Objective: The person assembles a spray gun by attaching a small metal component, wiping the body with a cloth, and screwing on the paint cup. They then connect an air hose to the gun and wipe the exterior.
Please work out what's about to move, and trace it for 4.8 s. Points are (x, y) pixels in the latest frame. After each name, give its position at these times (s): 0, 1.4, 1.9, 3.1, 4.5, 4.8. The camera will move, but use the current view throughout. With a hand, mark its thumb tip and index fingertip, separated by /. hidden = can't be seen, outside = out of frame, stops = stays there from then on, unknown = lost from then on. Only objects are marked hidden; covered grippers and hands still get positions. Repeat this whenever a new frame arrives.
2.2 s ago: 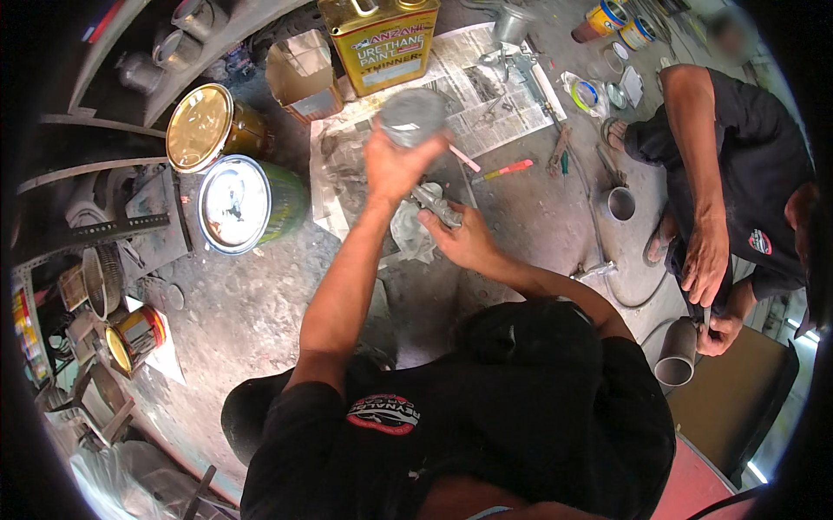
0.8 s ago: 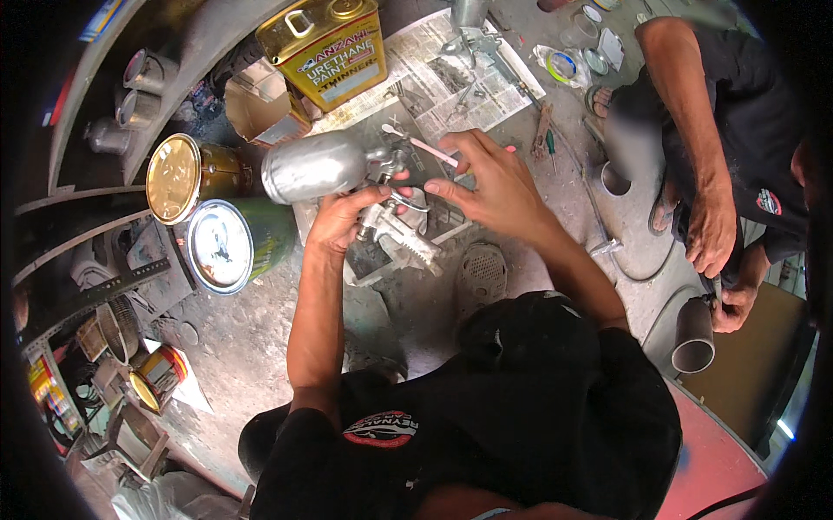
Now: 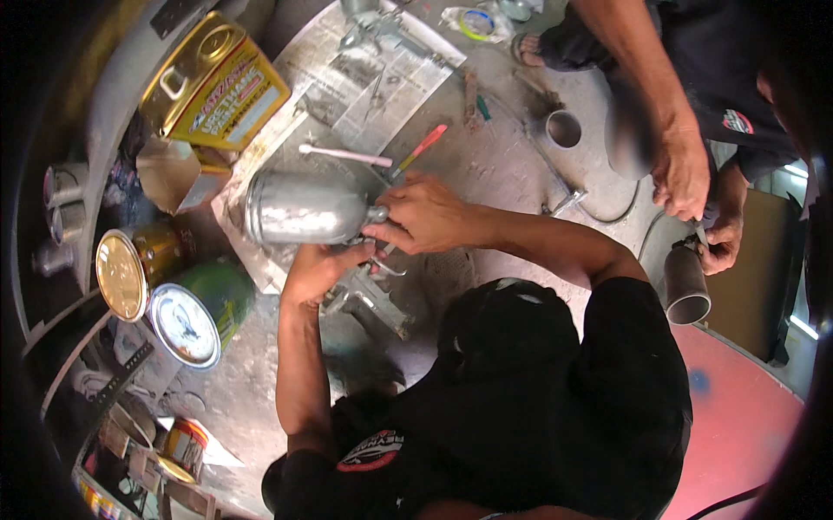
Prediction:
silver spray gun with lidded cup: (349, 234) (373, 170) (357, 179) (306, 216) (309, 206) (309, 206)
left hand: (373, 249)/(372, 218) (300, 200)/(301, 192) (319, 214)/(326, 206) (313, 252)/(302, 237) (394, 228)/(393, 219) (447, 171)/(444, 165)
right hand: (376, 231)/(389, 212) (386, 197)/(376, 203) (371, 195)/(376, 218) (405, 177)/(410, 165) (482, 118)/(485, 114) (555, 178)/(576, 169)

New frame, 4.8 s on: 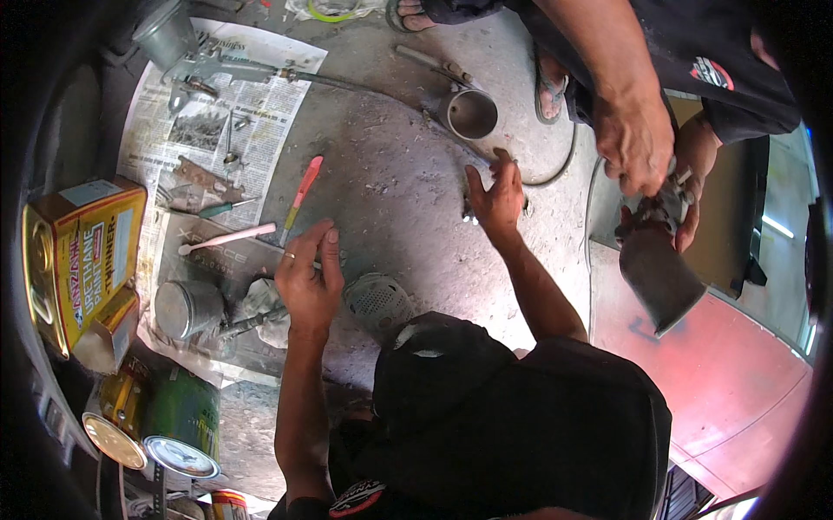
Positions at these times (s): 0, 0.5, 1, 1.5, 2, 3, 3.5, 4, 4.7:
dark air hose: (462, 143) (462, 143) (462, 143) (462, 143) (473, 159) (417, 299) (419, 303) (372, 276) (276, 278)
steel adjustable wrench: (475, 211) (480, 204) (525, 162) (517, 152) (509, 142) (509, 142) (509, 142) (509, 142) hidden
left hand: (330, 236)/(326, 226) (312, 254)/(310, 245) (306, 265)/(302, 255) (313, 277)/(310, 268) (301, 283)/(297, 272) (429, 302)/(411, 276) (434, 304)/(397, 296) (347, 259)/(354, 275) (286, 288)/(258, 264)
right hand: (471, 169)/(495, 152) (479, 163)/(487, 162) (519, 180)/(541, 152) (503, 138)/(525, 120) (478, 166)/(487, 158) (432, 307)/(425, 297) (461, 314)/(451, 281) (404, 297)/(399, 245) (303, 309)/(289, 275)

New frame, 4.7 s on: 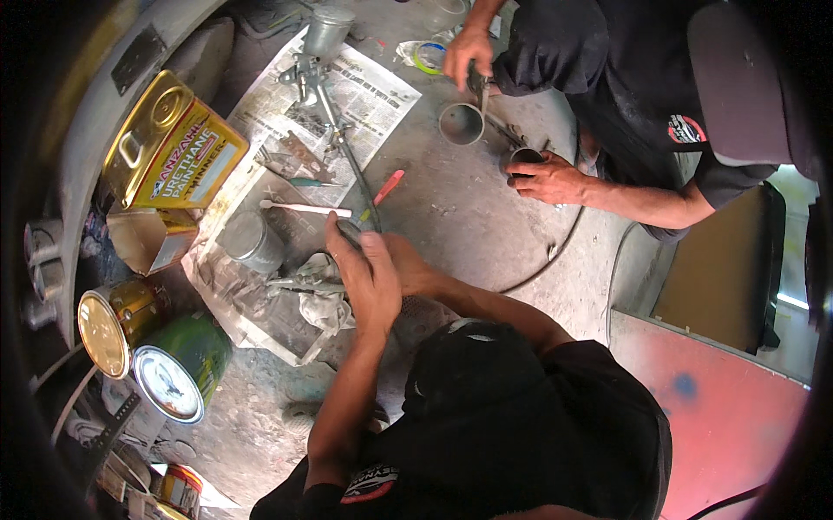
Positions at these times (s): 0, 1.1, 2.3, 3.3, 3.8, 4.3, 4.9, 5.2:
dark air hose: (354, 234) (372, 221) (362, 211) (365, 213) (352, 201) (363, 217) (366, 219) (397, 231)
grey spray gun with metal cup: (310, 68) (310, 68) (312, 68) (313, 78) (308, 79) (316, 76) (315, 74) (304, 84)
left hand: (369, 230)/(343, 218) (318, 193)/(337, 211) (350, 93)/(337, 127) (351, 100)/(338, 123) (352, 99)/(339, 121) (351, 100)/(338, 122) (352, 101)/(339, 124) (353, 97)/(345, 116)
right hand: (360, 277)/(355, 250) (351, 281)/(355, 261) (356, 126)/(356, 137) (358, 137)/(356, 126) (375, 146)/(369, 153) (357, 129)/(370, 123) (362, 132)/(370, 126) (375, 134)/(386, 128)

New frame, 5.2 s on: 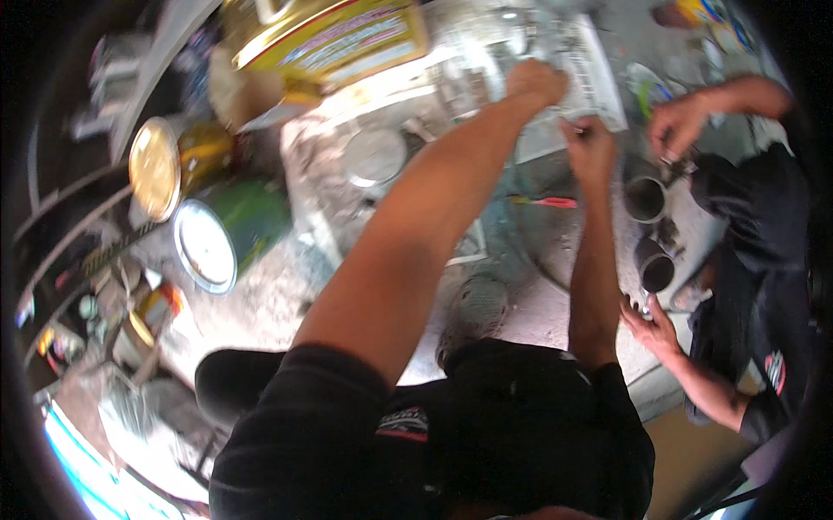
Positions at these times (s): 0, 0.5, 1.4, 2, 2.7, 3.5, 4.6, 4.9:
silver spray gun with lidded cup: (372, 175) (372, 175) (372, 175) (387, 227) (265, 298) (256, 266) (276, 259) (286, 258)
dark air hose: (521, 234) (534, 276) (455, 334) (442, 306) (383, 322) (380, 316) (386, 320) (389, 321)
grey spray gun with metal cup: (521, 26) (543, 28) (554, 32) (564, 35) hidden hidden hidden hidden
left hand: (564, 78)/(543, 86) (569, 75)/(545, 90) (431, 251)/(415, 239) (412, 221)/(410, 224) (301, 259)/(329, 258) (311, 240)/(318, 243) (338, 234)/(341, 229) (349, 235)/(351, 233)
right hand: (563, 128)/(576, 130) (601, 135)/(609, 134) (487, 238)/(492, 224) (469, 238)/(475, 226) (398, 299)/(386, 283) (389, 296)/(389, 278) (400, 286)/(405, 268) (399, 284)/(402, 261)

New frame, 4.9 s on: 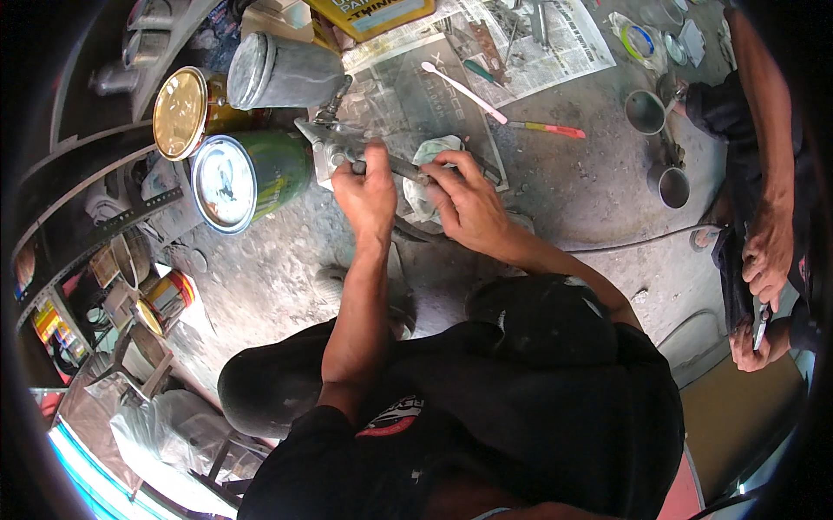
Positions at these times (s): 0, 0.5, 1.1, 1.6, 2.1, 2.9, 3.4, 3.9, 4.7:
silver spray gun with lidded cup: (325, 114) (329, 111) (347, 102) (348, 110) (347, 113) (355, 109) (352, 112) (362, 110) (369, 109)
left hand: (377, 142)/(376, 149) (385, 142)/(388, 156) (402, 146)/(393, 155) (398, 150)/(390, 164) (396, 151)/(387, 166) (399, 153)/(391, 164) (399, 153)/(388, 165) (407, 152)/(396, 161) (408, 153)/(397, 160)
right hand: (428, 194)/(430, 167) (428, 191)/(440, 173) (433, 197)/(438, 182) (428, 201)/(437, 178) (425, 203)/(434, 183) (428, 206)/(431, 188) (424, 209)/(429, 188) (430, 206)/(436, 187) (429, 202)/(433, 180)

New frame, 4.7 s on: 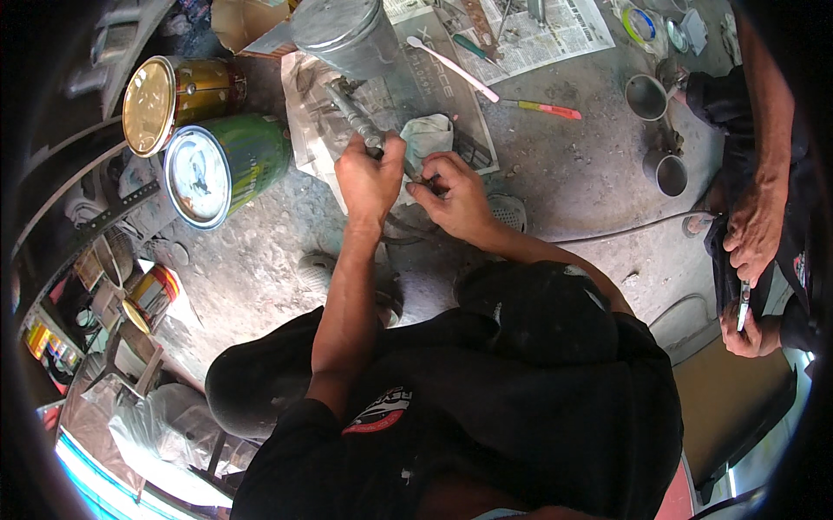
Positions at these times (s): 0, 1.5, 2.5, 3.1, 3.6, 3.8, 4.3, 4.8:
silver spray gun with lidded cup: (349, 88) (342, 88) (329, 86) (327, 87) (313, 90) (305, 95) (309, 104) (157, 146)
dark air hose: (410, 229) (416, 221) (435, 223) (432, 231) (422, 214) (416, 203) (416, 237) (434, 133)
left hand: (393, 134)/(380, 142) (387, 131)/(377, 148) (389, 122)/(382, 135) (382, 126)/(383, 143) (371, 119)/(374, 128) (370, 115)/(374, 125) (372, 136)/(372, 142) (214, 123)/(235, 108)
right hand: (416, 186)/(419, 163) (420, 181)/(426, 164) (433, 165)/(435, 146) (432, 167)/(423, 151) (432, 163)/(435, 147) (435, 156)/(440, 143) (426, 174)/(420, 161) (429, 160)/(427, 158)

